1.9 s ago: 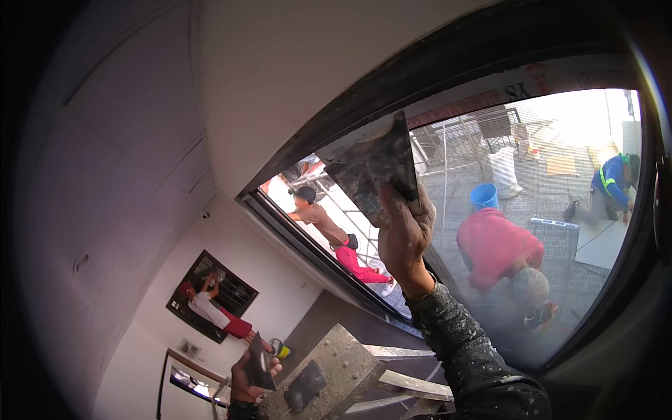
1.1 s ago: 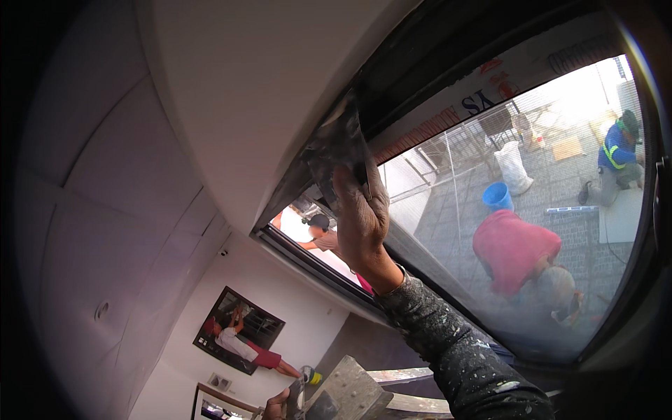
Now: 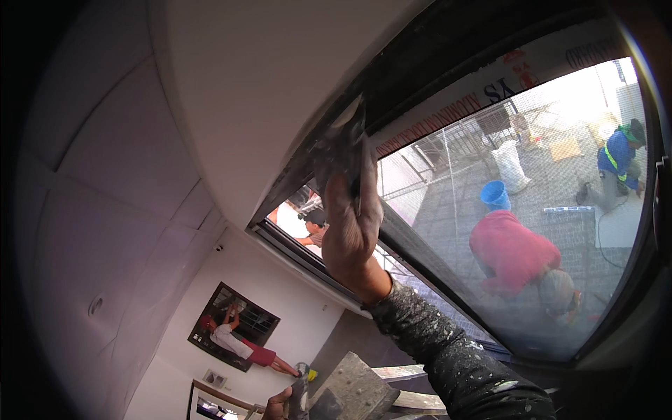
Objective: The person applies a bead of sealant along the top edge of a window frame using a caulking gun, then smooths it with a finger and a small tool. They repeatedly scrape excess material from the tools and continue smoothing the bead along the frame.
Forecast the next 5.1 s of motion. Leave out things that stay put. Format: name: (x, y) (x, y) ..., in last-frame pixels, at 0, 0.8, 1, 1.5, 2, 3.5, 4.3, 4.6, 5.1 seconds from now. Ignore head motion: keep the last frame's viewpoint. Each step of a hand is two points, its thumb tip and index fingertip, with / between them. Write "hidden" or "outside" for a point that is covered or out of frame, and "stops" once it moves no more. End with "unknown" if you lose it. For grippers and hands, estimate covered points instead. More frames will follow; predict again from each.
wide metal putty scraper blade: (340, 145) (331, 149) (372, 114) (291, 182) (332, 129) (312, 260) (322, 152) (284, 201) (326, 152)
smaller metal putty scraper blade: (298, 398) (298, 399) (299, 400) (297, 400) (295, 392) (280, 381) (309, 393) stops
left hand: (284, 381)/(295, 376) (284, 381)/(294, 375) (284, 380)/(295, 374) (283, 380)/(293, 373) (281, 383)/(293, 374) (281, 387)/(280, 384) (308, 396)/(305, 393) stops
right hand: (333, 183)/(351, 130) (330, 191)/(345, 131) (370, 139)/(389, 87) (278, 214)/(298, 157) (308, 171)/(348, 98) (333, 275)/(325, 246) (315, 177)/(325, 143) (273, 232)/(289, 192) (319, 173)/(333, 136)

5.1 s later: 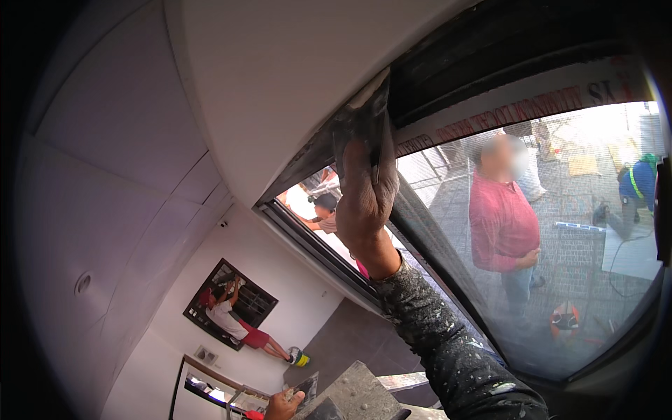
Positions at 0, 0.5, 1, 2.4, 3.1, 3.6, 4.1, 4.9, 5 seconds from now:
wide metal putty scraper blade: (362, 121) (332, 173) (364, 112) (387, 109) (354, 153) (305, 177) (400, 95) (420, 86) (407, 86)
right hand: (351, 146)/(372, 103) (322, 211)/(343, 164) (315, 145)/(364, 95) (371, 145)/(408, 86) (344, 190)/(368, 134) (288, 199)/(323, 136) (387, 125)/(426, 69) (413, 122)/(437, 68) (369, 128)/(421, 67)

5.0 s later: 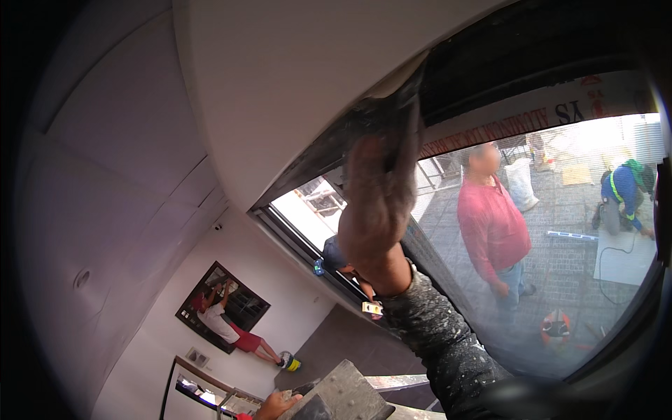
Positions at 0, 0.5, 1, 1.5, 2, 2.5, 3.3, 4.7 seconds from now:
wide metal putty scraper blade: (386, 113) (394, 132) (369, 120) (414, 108) (362, 134) (229, 364) (273, 366) (288, 196)
smaller metal putty scraper blade: (304, 391) (302, 392) (301, 391) (299, 391) (302, 392) (287, 388) (247, 373) (297, 373)
left hand: (299, 397)/(298, 398) (300, 395)/(299, 396) (301, 396)/(300, 396) (300, 394)/(299, 394) (300, 395)/(299, 394) (225, 367)/(241, 354) (254, 379)/(244, 361) (299, 376)/(299, 365)
right hand: (351, 151)/(400, 95) (381, 166)/(410, 115) (309, 146)/(388, 89) (411, 152)/(437, 95) (318, 174)/(376, 102) (286, 393)/(236, 388) (284, 343)/(264, 348) (281, 217)/(295, 181)

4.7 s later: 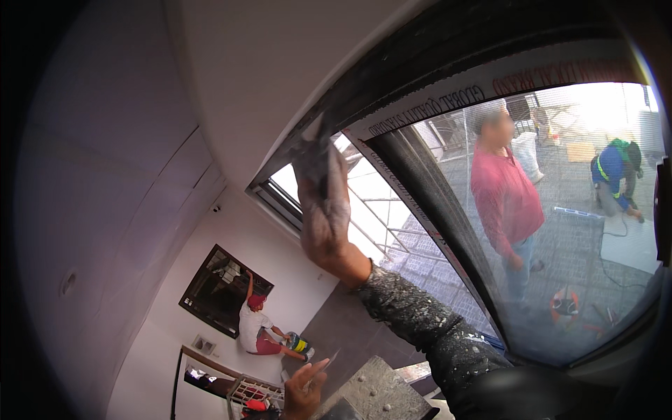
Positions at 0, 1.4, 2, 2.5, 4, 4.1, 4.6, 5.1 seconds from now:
wide metal putty scraper blade: (312, 152) (370, 80) (398, 75) (268, 158) (307, 143) (315, 178) (273, 151) (353, 125)
smaller metal putty scraper blade: (320, 371) (329, 367) (326, 365) (320, 365) (331, 366) (329, 365) (333, 368) (347, 368)
left hand: (323, 374)/(321, 361) (333, 373)/(328, 361) (328, 372)/(323, 365) (323, 372)/(320, 363) (331, 374)/(326, 363) (332, 375)/(327, 364) (335, 374)/(330, 365) (350, 374)/(340, 363)
right hand: (302, 182)/(321, 132) (335, 104)/(392, 54) (378, 108)/(419, 53) (268, 192)/(283, 126) (300, 184)/(338, 98) (304, 205)/(332, 136) (243, 165)/(314, 111) (311, 121)/(376, 85)

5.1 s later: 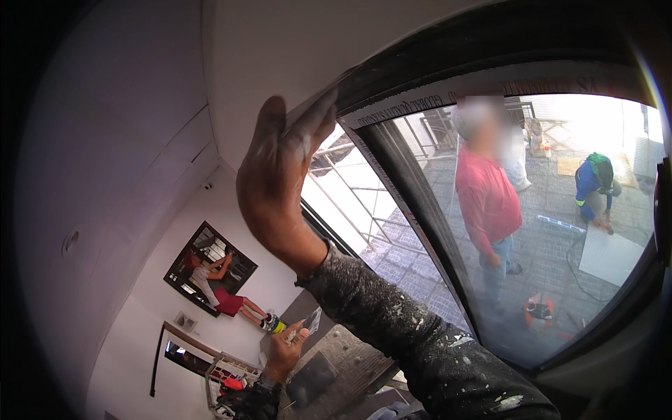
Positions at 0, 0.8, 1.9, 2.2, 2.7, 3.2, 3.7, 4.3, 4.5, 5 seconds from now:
wide metal putty scraper blade: (307, 108) (312, 107) (318, 87) (299, 173) (311, 125) (364, 175) (279, 114) (304, 131) (316, 120) (461, 86)
right hand: (277, 105)/(327, 82) (283, 122)/(310, 92) (281, 104)/(288, 89) (312, 161)/(307, 157) (335, 111)/(322, 122) (383, 164)/(365, 169) (288, 125)/(290, 109) (317, 122)/(304, 121) (334, 106)/(317, 106) (498, 99)/(478, 87)

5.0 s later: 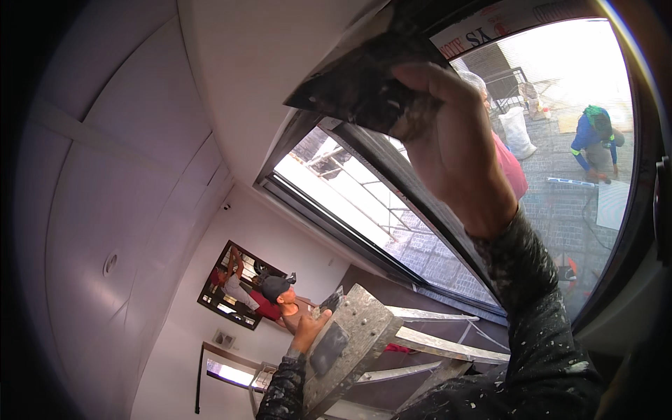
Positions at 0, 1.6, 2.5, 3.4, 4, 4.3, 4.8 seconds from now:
wide metal putty scraper blade: (368, 82) (329, 163) (348, 87) (333, 269) (276, 148) (263, 175) (261, 167)
smaller metal putty scraper blade: (330, 303) (340, 303) (331, 309) (262, 280) (311, 314) stops
left hand: (329, 313)/(323, 311) (338, 312)/(334, 312) (327, 316)/(323, 324) (265, 305)/(253, 281) (313, 317)/(309, 312) stops
right hand: (398, 81)/(383, 77) (357, 158)/(334, 161) (385, 70)/(355, 67) (341, 249)/(326, 256) (287, 132)/(281, 138) (254, 177)/(255, 166) (270, 171)/(265, 167)

